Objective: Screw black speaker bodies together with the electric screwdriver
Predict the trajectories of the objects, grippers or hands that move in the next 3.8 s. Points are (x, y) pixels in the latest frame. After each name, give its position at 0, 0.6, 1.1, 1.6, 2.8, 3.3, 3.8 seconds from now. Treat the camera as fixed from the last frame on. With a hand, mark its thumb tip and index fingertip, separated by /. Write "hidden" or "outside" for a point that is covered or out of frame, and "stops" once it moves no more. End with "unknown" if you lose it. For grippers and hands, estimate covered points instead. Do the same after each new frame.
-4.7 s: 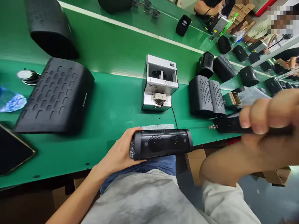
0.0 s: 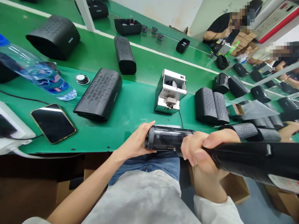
black electric screwdriver: (241, 161) (261, 114) (280, 73) (236, 50) (282, 161) (253, 157) outside

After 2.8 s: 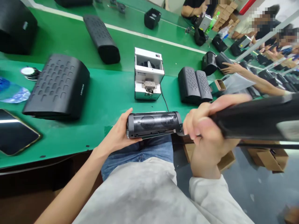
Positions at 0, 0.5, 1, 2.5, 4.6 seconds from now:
black electric screwdriver: (243, 119) (220, 123) (272, 33) outside hidden
black speaker body: (154, 124) (155, 125) (155, 124) (154, 125) (180, 83)
left hand: (140, 138)/(132, 109) (140, 139)/(134, 110) (139, 138)/(133, 110) (141, 136)/(133, 109) (183, 84)/(172, 80)
right hand: (198, 118)/(220, 111) (189, 121)/(204, 117) (212, 20)/(221, 32) (295, 67)/outside unknown

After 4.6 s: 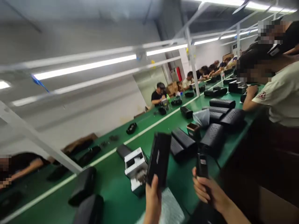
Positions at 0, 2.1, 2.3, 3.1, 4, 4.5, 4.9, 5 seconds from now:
black electric screwdriver: hidden hidden (198, 183) (153, 154) (119, 151) (121, 154) (113, 173) (102, 185)
black speaker body: (159, 159) (145, 144) stops
black speaker body: (124, 152) (114, 137) (132, 154) (182, 218) (191, 220) (191, 219) (191, 216) (191, 216)
left hand: (154, 165)/(152, 163) (103, 149)/(98, 151) (117, 200)/(109, 173) outside/(133, 215) outside/(132, 217) stops

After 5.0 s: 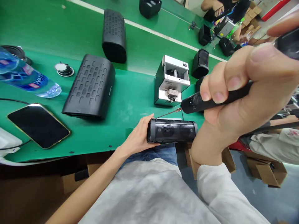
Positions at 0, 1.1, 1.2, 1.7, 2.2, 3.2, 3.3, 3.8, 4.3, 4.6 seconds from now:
black electric screwdriver: (262, 78) (201, 75) (197, 72) (288, 28) (265, 43) (291, 86) (290, 89) (297, 48) (285, 38) (263, 40)
right hand: (233, 46)/(259, 33) (155, 87)/(165, 87) (157, 86)/(168, 83) (253, 20)/(237, 43) (226, 40)/(236, 46) (257, 74)/(292, 64) (250, 78)/(287, 66) (288, 12)/(292, 22) (232, 39)/(238, 43) (230, 36)/(230, 43)

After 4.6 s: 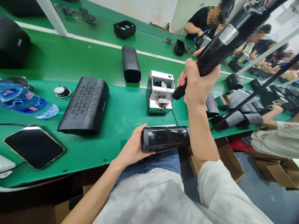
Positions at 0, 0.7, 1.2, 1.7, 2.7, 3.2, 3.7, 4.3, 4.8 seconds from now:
black electric screwdriver: (214, 55) (230, 85) (203, 93) (194, 98) (229, 73) (235, 86) (213, 104) (244, 78) (211, 54)
right hand: (188, 55)/(195, 58) (205, 77)/(220, 69) (170, 103)/(181, 99) (170, 104)/(180, 98) (203, 67)/(213, 67) (209, 86)/(219, 80) (192, 102)/(201, 102) (218, 64)/(231, 66) (187, 55)/(191, 60)

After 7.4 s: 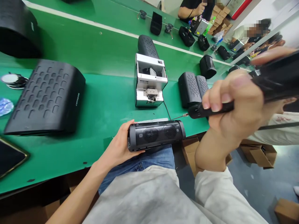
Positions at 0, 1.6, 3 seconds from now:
black electric screwdriver: (262, 90) (212, 25) hidden
right hand: (238, 78)/(265, 65) (174, 16)/(185, 23) unknown

